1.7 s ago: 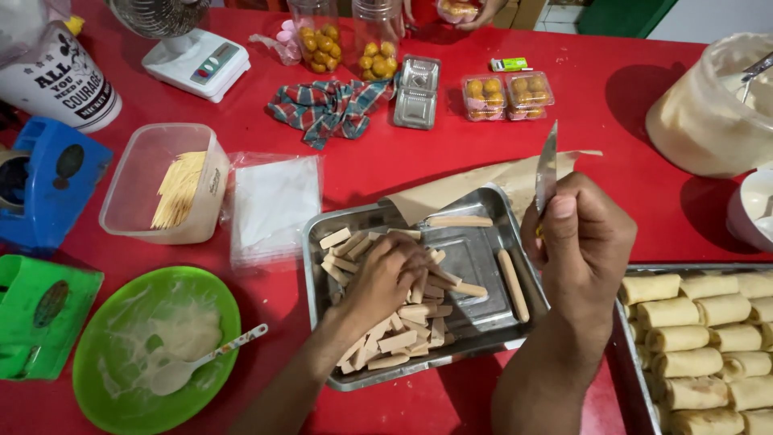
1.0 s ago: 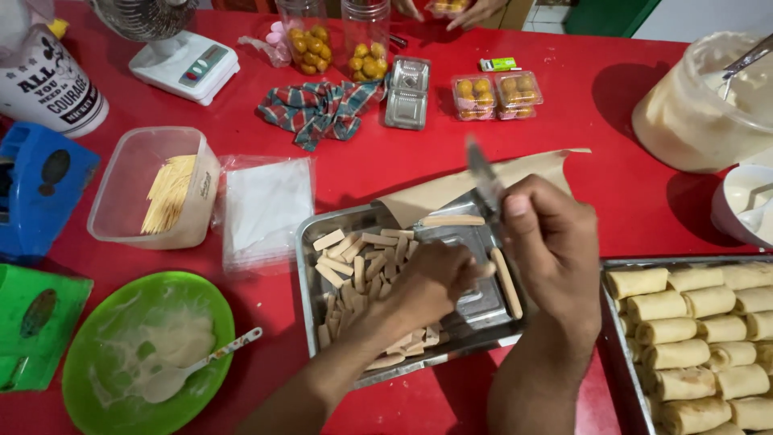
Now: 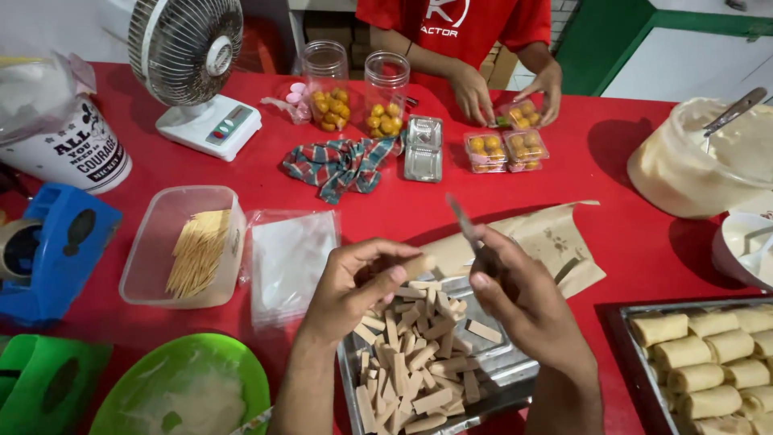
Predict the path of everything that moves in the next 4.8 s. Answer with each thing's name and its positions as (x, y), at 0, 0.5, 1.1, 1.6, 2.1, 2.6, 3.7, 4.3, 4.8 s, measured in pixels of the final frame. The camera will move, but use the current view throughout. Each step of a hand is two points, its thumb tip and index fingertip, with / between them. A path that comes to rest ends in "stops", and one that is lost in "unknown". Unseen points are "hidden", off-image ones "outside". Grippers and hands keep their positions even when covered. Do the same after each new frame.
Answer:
small knife with yellow handle: (477, 247) (449, 283) (443, 285) (444, 275) (460, 278) (455, 275) (428, 277) (415, 288) (412, 283)
whole pale sausage: (405, 271) (398, 282) (393, 289) (403, 283) (399, 277) (405, 251) (347, 226) (305, 227) (301, 229)
left hand: (406, 272)/(419, 257) (406, 279)/(416, 276) (397, 283)/(416, 283) (409, 287)/(423, 267) (414, 295)/(414, 267) (398, 259)/(375, 208) (352, 245)/(368, 199) (317, 246)/(318, 194) (321, 245)/(314, 196)
right hand: (475, 277)/(464, 229) (451, 302)/(433, 271) (446, 300)/(427, 273) (456, 292)/(430, 266) (468, 285)/(435, 254) (459, 287)/(431, 253) (433, 301)/(421, 256) (414, 306)/(412, 282) (408, 306)/(422, 287)

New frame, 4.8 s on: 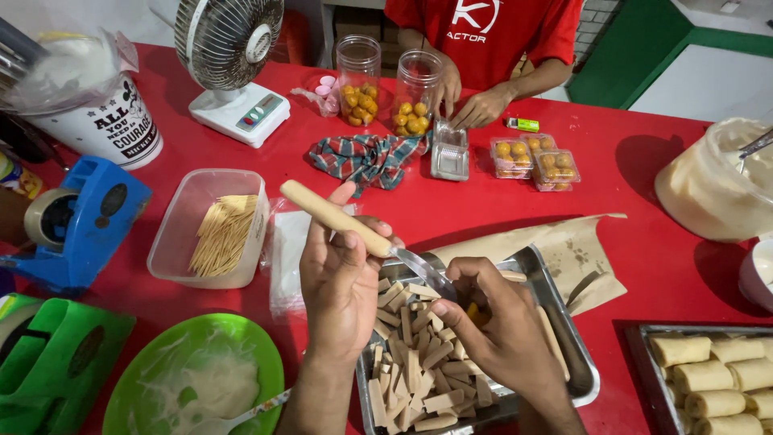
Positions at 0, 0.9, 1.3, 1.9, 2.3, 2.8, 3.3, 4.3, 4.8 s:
small knife with yellow handle: (440, 283) (390, 295) (395, 284) (401, 279) (403, 278) (402, 275) (404, 274) (408, 266) (406, 261)
whole pale sausage: (337, 219) (288, 234) (287, 225) (279, 221) (277, 220) (279, 219) (281, 218) (293, 212) (302, 209)
left hand: (357, 236)/(349, 188) (291, 237)/(307, 223) (290, 236)/(307, 218) (296, 234)/(303, 209) (298, 230)/(301, 207) (309, 232)/(306, 206) (319, 232)/(310, 207) (333, 227)/(329, 201) (340, 226)/(342, 200)
right hand: (434, 305)/(449, 287) (398, 323)/(401, 298) (411, 309)/(427, 321) (415, 304)/(429, 313) (419, 302)/(434, 314) (417, 300)/(429, 312) (418, 297)/(431, 311) (418, 292)/(431, 306) (419, 289)/(422, 294)

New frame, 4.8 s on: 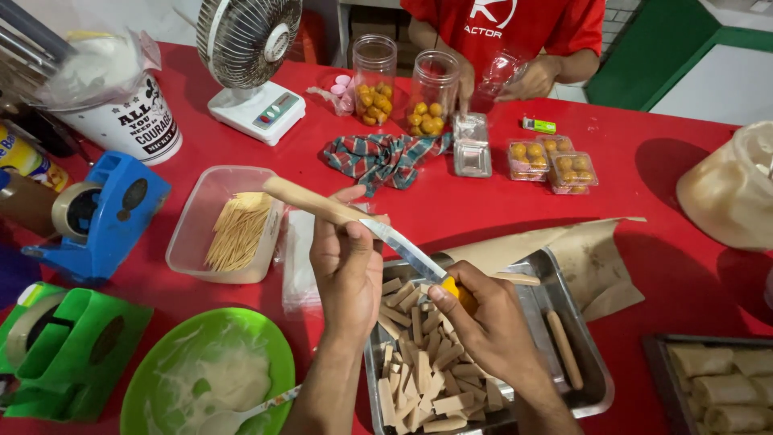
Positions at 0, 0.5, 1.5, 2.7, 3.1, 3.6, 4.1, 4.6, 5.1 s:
small knife with yellow handle: (420, 261) (450, 240) (441, 281) (453, 274) (445, 283) (447, 279) (444, 277) (437, 273) (435, 270)
whole pale sausage: (319, 207) (371, 213) (404, 226) (390, 223) (345, 212) (336, 214) (336, 214) (341, 210) (349, 212)
left hand: (357, 225)/(358, 199) (399, 233)/(402, 199) (427, 267)/(445, 225) (412, 261)/(420, 207) (377, 247)/(373, 195) (370, 248)/(363, 196) (371, 246)/(365, 194) (378, 243)/(377, 195) (385, 241)/(387, 202)
right hand: (433, 290)/(436, 295) (453, 273)/(465, 291) (457, 312)/(443, 262) (465, 312)/(457, 278) (466, 320)/(455, 284) (465, 316)/(455, 279) (460, 311)/(448, 282) (450, 308)/(441, 277) (448, 303)/(442, 276)

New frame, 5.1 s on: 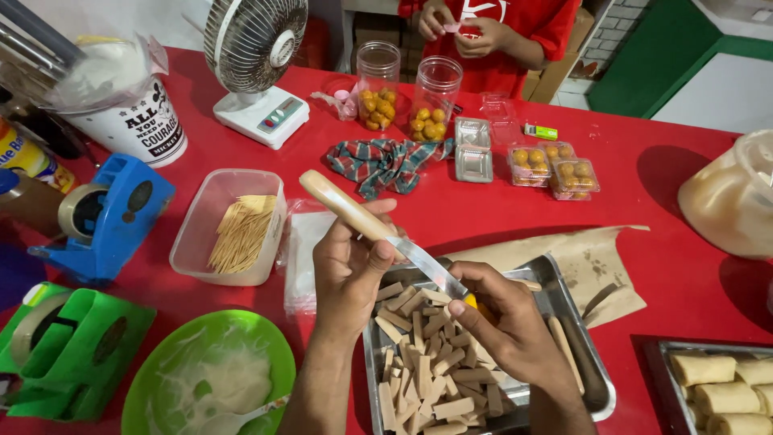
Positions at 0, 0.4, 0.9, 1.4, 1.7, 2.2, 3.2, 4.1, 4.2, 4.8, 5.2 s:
small knife with yellow handle: (437, 273) (437, 271) (440, 270) (442, 269) (444, 268) (444, 270) (450, 266) (454, 259) (455, 259) (458, 256) (461, 253)
whole pale sausage: (353, 214) (357, 216) (365, 217) (376, 220) (380, 219) (391, 225) (409, 231) (424, 234) (425, 235) (433, 237) (437, 239)
left hand: (388, 243)/(390, 205) (395, 245)/(400, 212) (404, 250)/(407, 216) (412, 255)/(418, 219) (418, 257)/(424, 222) (426, 263)/(433, 227) (442, 271)/(447, 241) (455, 277)/(462, 243) (455, 275)/(464, 243) (462, 278)/(470, 248) (465, 278)/(470, 252)
right hand: (450, 305)/(444, 279) (450, 302)/(444, 279) (451, 302)/(446, 278) (453, 303)/(449, 277) (454, 303)/(449, 274) (456, 303)/(451, 277) (460, 298)/(455, 274) (462, 295)/(469, 274) (462, 294)/(472, 277) (465, 292)/(477, 275) (467, 290)/(479, 274)

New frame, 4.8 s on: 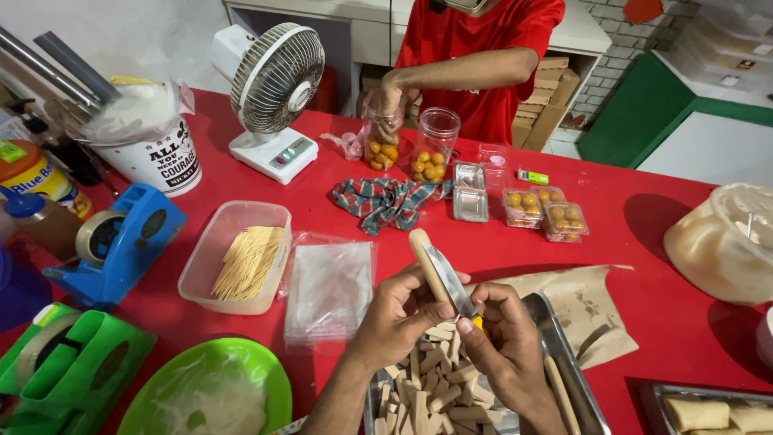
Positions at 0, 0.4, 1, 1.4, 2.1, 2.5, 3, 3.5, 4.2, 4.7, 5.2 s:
small knife with yellow handle: (454, 289) (457, 286) (461, 287) (460, 288) (478, 291) (452, 311) (451, 307) (456, 301) (459, 299) (462, 297) (468, 297)
left hand: (457, 308)/(465, 281) (460, 309)/(466, 285) (459, 304)/(456, 297) (456, 302)/(457, 295) (459, 304)/(459, 259) (443, 300)/(446, 262) (447, 302)/(449, 263) (444, 302)/(445, 264) (441, 300)/(445, 261) (440, 295)/(443, 248) (436, 288)/(444, 252)
right hand: (460, 323)/(472, 307) (462, 322)/(473, 306) (465, 320)/(474, 304) (464, 319)/(475, 298) (484, 320)/(470, 280) (461, 331)/(446, 282) (461, 330)/(446, 283) (467, 324)/(452, 280) (470, 322)/(458, 276) (472, 321)/(460, 275) (476, 319)/(463, 273)

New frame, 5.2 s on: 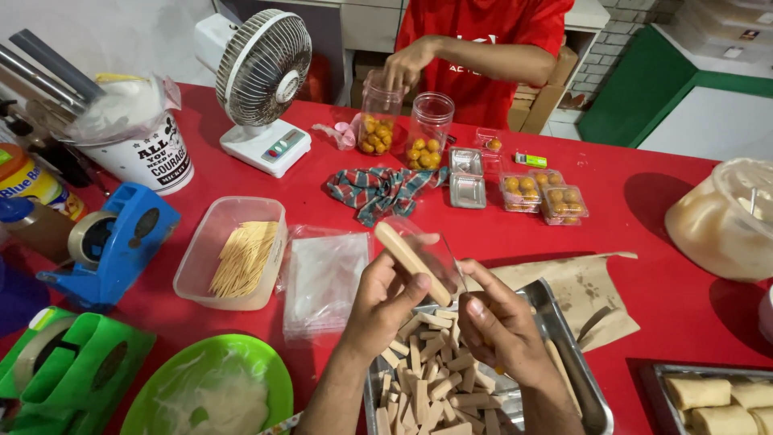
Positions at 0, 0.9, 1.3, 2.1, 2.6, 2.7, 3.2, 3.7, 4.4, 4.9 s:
small knife with yellow handle: (464, 285) (484, 278) (484, 276) (469, 283) (473, 277) (475, 277) (401, 325) (398, 319) (427, 303) (440, 297)
whole pale sausage: (412, 262) (409, 288) (395, 282) (378, 278) (368, 277) (368, 276) (365, 288) (372, 285) (389, 279) (395, 283)
clear plastic sausage casing: (434, 251) (446, 270) (441, 266) (434, 266) (429, 259) (429, 263) (392, 273) (399, 266) (430, 261) (432, 258)
left hand: (430, 278)/(438, 241) (431, 268)/(429, 269) (414, 261)/(412, 259) (404, 256)/(415, 252) (372, 244)/(396, 243) (370, 244)/(391, 246) (325, 241)/(357, 254) (321, 252)/(372, 246) (363, 247)/(401, 257) (389, 262)/(410, 264)
right hand: (473, 307)/(458, 261) (490, 298)/(479, 255) (490, 296)/(478, 254) (477, 304)/(463, 261) (480, 298)/(464, 261) (481, 297)/(467, 258) (411, 348)/(405, 311) (406, 341)/(408, 286) (432, 330)/(430, 281) (447, 322)/(439, 279)

